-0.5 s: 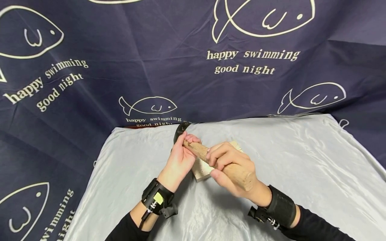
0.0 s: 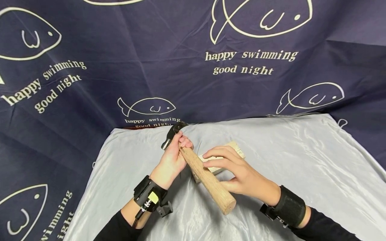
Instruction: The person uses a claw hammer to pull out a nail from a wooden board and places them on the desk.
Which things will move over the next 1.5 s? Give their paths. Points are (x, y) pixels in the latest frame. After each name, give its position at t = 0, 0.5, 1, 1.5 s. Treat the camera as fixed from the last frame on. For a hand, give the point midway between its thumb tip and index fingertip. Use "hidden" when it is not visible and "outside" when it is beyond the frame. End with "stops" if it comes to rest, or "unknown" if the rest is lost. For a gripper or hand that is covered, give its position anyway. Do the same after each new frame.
claw hammer with wooden handle: (195, 165) (187, 172) (168, 177) (162, 187)
left hand: (178, 135) (177, 135) (174, 146) (171, 156)
right hand: (205, 177) (219, 163) (221, 160) (228, 156)

